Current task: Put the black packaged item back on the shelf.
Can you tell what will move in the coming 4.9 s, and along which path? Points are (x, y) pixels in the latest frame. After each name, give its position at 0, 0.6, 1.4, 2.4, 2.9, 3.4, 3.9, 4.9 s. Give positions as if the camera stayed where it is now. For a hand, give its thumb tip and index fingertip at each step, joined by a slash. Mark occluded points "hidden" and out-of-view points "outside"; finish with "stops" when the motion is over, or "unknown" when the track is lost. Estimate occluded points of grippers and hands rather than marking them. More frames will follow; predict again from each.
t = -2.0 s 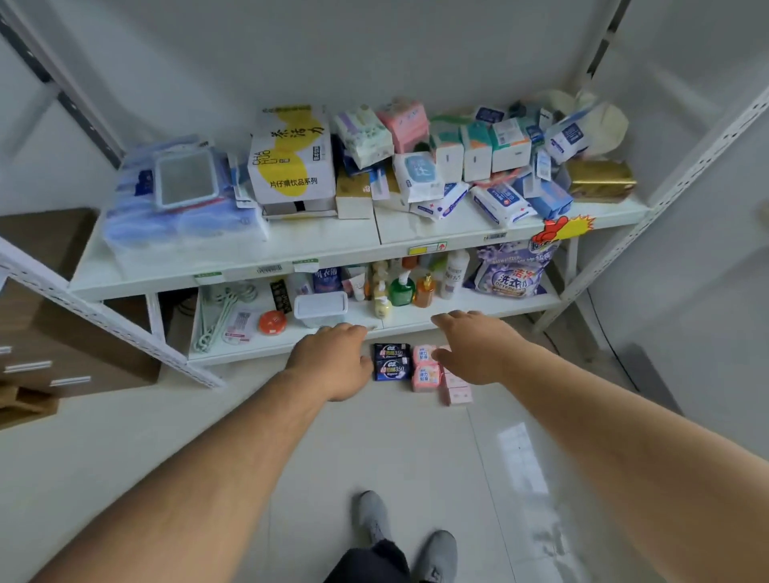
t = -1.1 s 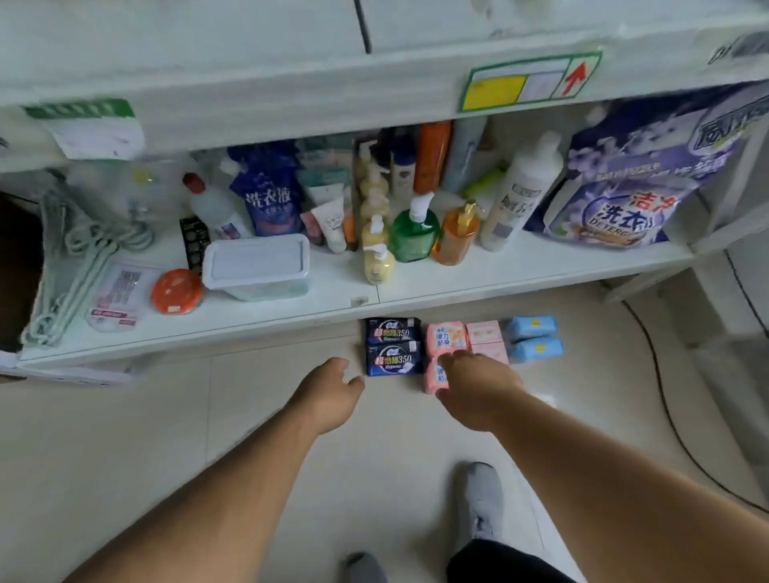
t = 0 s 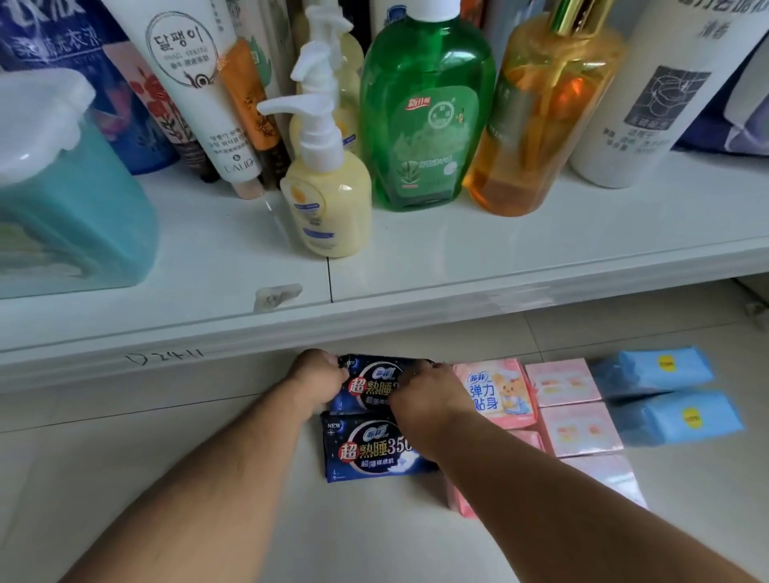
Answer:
black sanitary pad pack: (376, 381) hidden hidden (434, 512) (413, 539) hidden hidden hidden
black sanitary pad pack: (377, 446) hidden hidden outside outside hidden hidden hidden

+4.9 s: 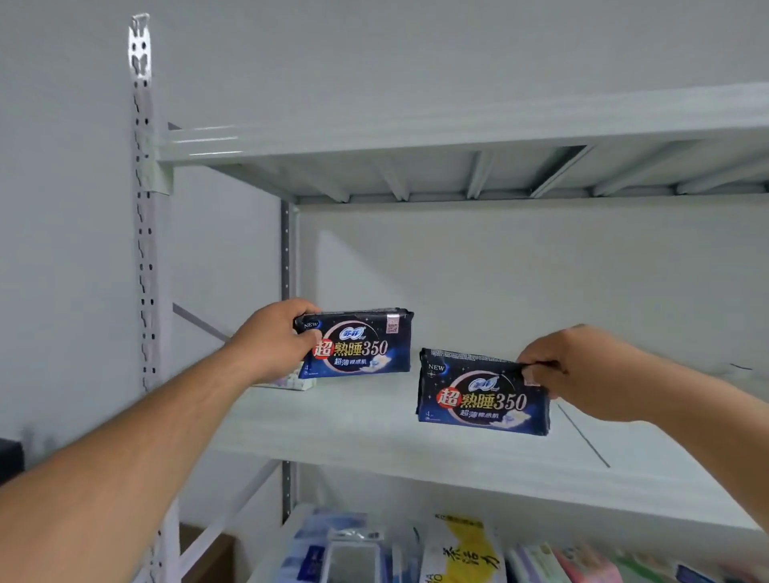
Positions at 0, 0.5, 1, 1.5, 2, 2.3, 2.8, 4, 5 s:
black sanitary pad pack: (354, 343) (368, 316) (377, 325) (366, 328) (366, 333) (365, 333) (363, 332) (365, 329) hidden
black sanitary pad pack: (483, 393) (442, 356) (416, 356) (382, 356) (378, 359) (373, 358) (367, 358) stops
left hand: (315, 332)/(323, 318) (337, 305)/(338, 306) (356, 305)/(357, 308) (347, 316)/(348, 316) (345, 327)/(345, 326) (340, 325)/(341, 329) (337, 324)/(341, 330) (352, 329)/(353, 311) (487, 481)/(471, 423)
right hand: (531, 366)/(527, 384) (473, 332)/(469, 347) (437, 333)/(432, 344) (399, 337)/(399, 347) (392, 338)/(393, 348) (388, 339)/(389, 346) (383, 335)/(384, 335) (386, 340)/(396, 324) (526, 479)/(534, 420)

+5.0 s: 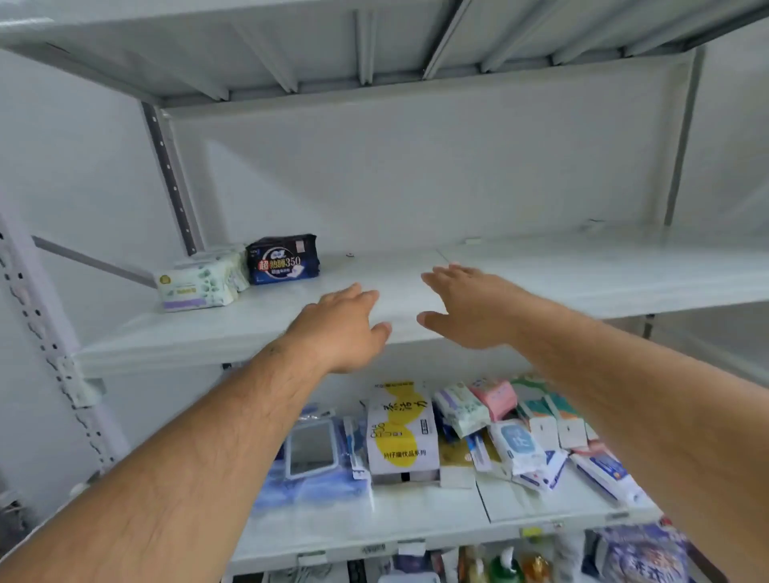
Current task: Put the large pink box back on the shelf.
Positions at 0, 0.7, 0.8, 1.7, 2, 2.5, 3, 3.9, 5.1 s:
large pink pack with bear: hidden outside outside outside outside outside outside outside (513, 390)
large pink pack with bear: hidden outside outside outside outside outside outside outside (752, 444)
left hand: (389, 319)/(375, 282) outside outside outside outside outside outside outside (505, 426)/(465, 334)
right hand: (419, 310)/(425, 268) outside outside outside outside outside outside outside outside/(700, 371)

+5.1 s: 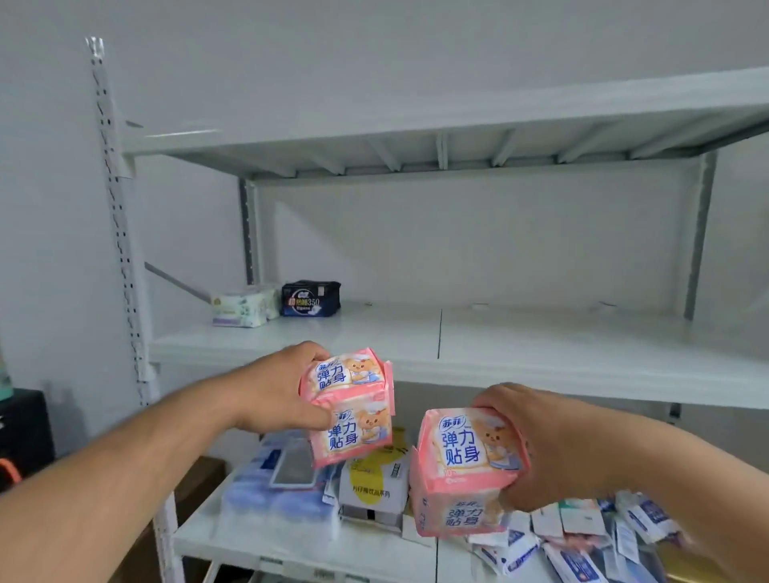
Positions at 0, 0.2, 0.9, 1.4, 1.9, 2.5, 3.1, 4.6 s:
large pink pack with bear: (348, 406) (296, 328) (324, 266) (350, 270) (351, 284) (349, 283) (351, 281) (303, 288)
large pink pack with bear: (467, 469) (384, 381) (360, 293) (358, 286) (355, 295) (347, 295) (340, 296) (344, 308)
left hand: (329, 425)/(335, 366) (282, 341)/(289, 303) (317, 268)/(319, 246) (346, 274)/(352, 258) (349, 290)/(356, 279) (346, 285)/(351, 283) (345, 283)/(353, 280) (335, 370)/(342, 337)
right hand: (500, 508)/(469, 419) (417, 412)/(404, 354) (378, 308)/(379, 285) (371, 296)/(378, 277) (368, 300)/(374, 285) (359, 301)/(363, 290) (351, 300)/(358, 287) (358, 374)/(377, 342)

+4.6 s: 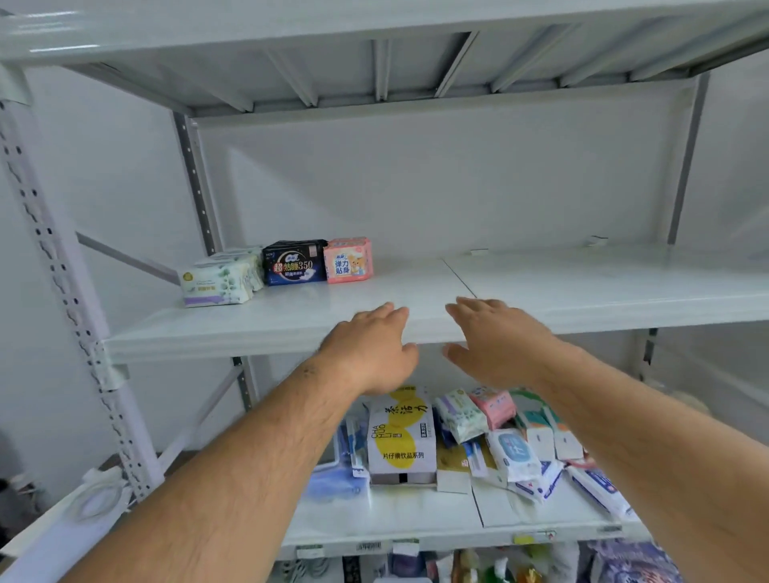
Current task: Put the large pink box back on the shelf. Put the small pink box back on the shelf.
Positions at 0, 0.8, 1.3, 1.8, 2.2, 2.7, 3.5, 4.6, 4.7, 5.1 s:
small pink box: hidden outside outside outside outside outside outside (617, 582) (625, 571) (627, 471)
small pink box: hidden outside outside outside outside outside outside outside outside (765, 539)
left hand: (415, 339)/(405, 298) outside outside outside outside outside outside outside/(586, 566) outside/(592, 551) (605, 480)/(575, 440)
right hand: (442, 341)/(447, 299) outside outside outside outside outside outside outside outside outside/(763, 491)

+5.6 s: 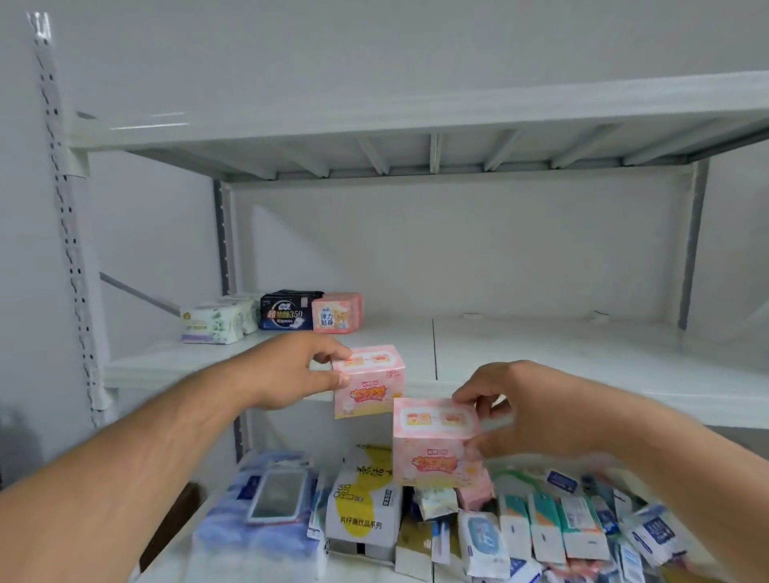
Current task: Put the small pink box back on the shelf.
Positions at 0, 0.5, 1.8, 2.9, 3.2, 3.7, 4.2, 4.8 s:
small pink box: (368, 381) (336, 314) (377, 295) (375, 299) (374, 299) (375, 298) hidden hidden
small pink box: (436, 442) (376, 350) (387, 310) (374, 313) (372, 312) (372, 312) (377, 317) (377, 317)
left hand: (346, 382)/(355, 361) (322, 313)/(328, 302) (372, 295)/(375, 288) (366, 297)/(374, 301) (367, 297)/(373, 302) (369, 294)/(375, 296) (376, 302)/(378, 287) (378, 352)/(379, 322)
right hand: (465, 452)/(450, 401) (394, 353)/(395, 333) (395, 310)/(402, 301) (382, 312)/(388, 304) (380, 311)/(386, 304) (381, 311)/(390, 299) (395, 314)/(405, 296) (401, 360)/(424, 336)

